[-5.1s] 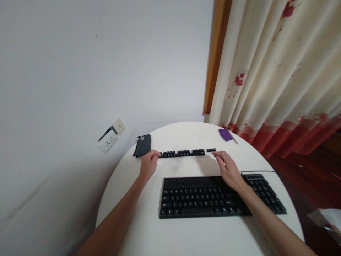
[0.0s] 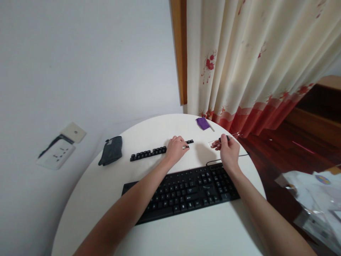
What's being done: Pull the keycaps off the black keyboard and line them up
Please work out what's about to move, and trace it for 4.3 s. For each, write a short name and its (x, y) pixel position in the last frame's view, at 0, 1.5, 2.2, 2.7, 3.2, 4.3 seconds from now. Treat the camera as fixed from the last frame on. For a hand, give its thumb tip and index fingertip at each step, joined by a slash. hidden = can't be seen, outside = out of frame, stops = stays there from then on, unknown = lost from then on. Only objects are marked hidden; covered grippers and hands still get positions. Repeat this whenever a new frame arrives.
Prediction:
wire keycap puller with black handle: (226, 139) (223, 140) (206, 164) (204, 162) (206, 147) (206, 141)
black keycap: hidden hidden hidden hidden (201, 161) (199, 151)
left hand: (189, 148)/(188, 147) (187, 148)/(185, 136) (186, 143)/(189, 138) (186, 142)/(190, 139) (187, 142)/(191, 141) (199, 153)/(203, 150)
right hand: (223, 134)/(218, 142) (220, 135)/(214, 143) (201, 167)/(203, 171) (200, 166)/(204, 172) (200, 147)/(203, 155) (200, 140)/(202, 147)

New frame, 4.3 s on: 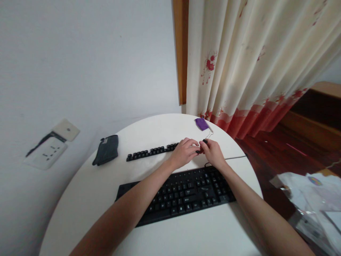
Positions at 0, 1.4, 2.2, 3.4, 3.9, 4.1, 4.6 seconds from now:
black keycap: (198, 151) (188, 146) stops
left hand: (198, 154)/(201, 151) (189, 148)/(189, 137) (189, 147)/(187, 136) (187, 147)/(182, 144) (187, 148)/(182, 146) stops
right hand: (200, 141)/(201, 148) (204, 138)/(202, 145) (204, 138)/(202, 145) (204, 137)/(203, 145) (204, 138)/(203, 145) (204, 137)/(203, 145) (204, 150)/(207, 157)

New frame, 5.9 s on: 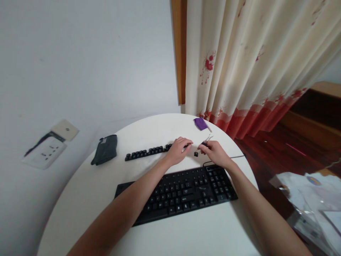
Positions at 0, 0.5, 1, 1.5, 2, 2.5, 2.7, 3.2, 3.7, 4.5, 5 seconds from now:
wire keycap puller with black handle: (204, 144) (204, 143) (204, 143) (212, 138) (218, 135) (216, 136) stops
black keycap: (196, 154) (194, 150) (197, 153) (193, 143) (193, 145) stops
left hand: (192, 146)/(194, 146) (195, 153)/(198, 145) (198, 156)/(199, 153) (194, 145)/(194, 143) (194, 147)/(194, 146) (193, 146)/(194, 135) (191, 146)/(193, 135) (192, 145)/(192, 135) (193, 147)/(193, 145) (184, 148)/(181, 147) (184, 147)/(180, 148)
right hand: (199, 146)/(200, 152) (198, 142)/(197, 149) (198, 143)/(198, 152) (207, 135)/(205, 143) (213, 131)/(210, 140) (211, 133)/(208, 141) stops

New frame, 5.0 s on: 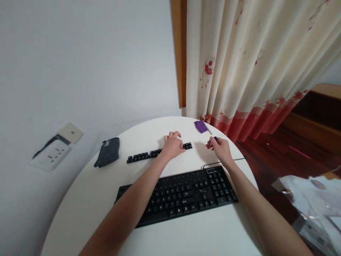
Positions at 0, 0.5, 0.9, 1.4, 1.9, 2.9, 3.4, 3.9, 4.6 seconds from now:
wire keycap puller with black handle: (215, 139) (215, 139) (215, 139) (215, 139) (216, 139) (216, 168) (213, 159) (203, 136) (207, 143)
black keycap: hidden hidden hidden hidden hidden hidden (209, 173) (194, 144) (199, 152)
left hand: (185, 150)/(181, 150) (185, 150)/(182, 151) (185, 150)/(182, 151) (185, 150)/(182, 151) (179, 134)/(181, 135) (189, 147)/(194, 149) (190, 147)/(195, 149) (197, 151)/(196, 142) (199, 154)/(203, 152)
right hand: (210, 136)/(208, 144) (210, 136)/(208, 144) (210, 136)/(208, 144) (210, 136)/(208, 144) (210, 136)/(208, 144) (210, 170)/(212, 174) (210, 159)/(212, 168) (197, 137)/(198, 141) (201, 142)/(201, 147)

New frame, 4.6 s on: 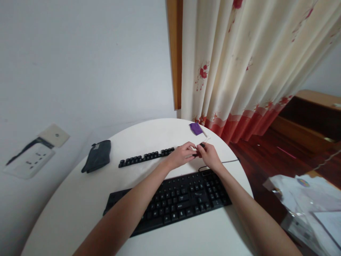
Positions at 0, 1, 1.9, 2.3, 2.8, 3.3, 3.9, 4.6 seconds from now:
wire keycap puller with black handle: (202, 145) (218, 137) (216, 137) (216, 138) (215, 139) (215, 139) (211, 140) (217, 144)
black keycap: (195, 155) (191, 148) stops
left hand: (195, 157)/(199, 155) (194, 151)/(192, 148) (179, 141)/(179, 141) (179, 150)/(178, 150) (180, 151)/(178, 153) (180, 151)/(178, 153) (176, 141)/(177, 148) (176, 142)/(176, 150)
right hand: (197, 145)/(197, 150) (216, 134)/(210, 139) (213, 134)/(208, 139) (211, 135)/(207, 141) (211, 135)/(207, 141) (211, 135)/(208, 141) (206, 139)/(204, 142) (211, 147)/(212, 150)

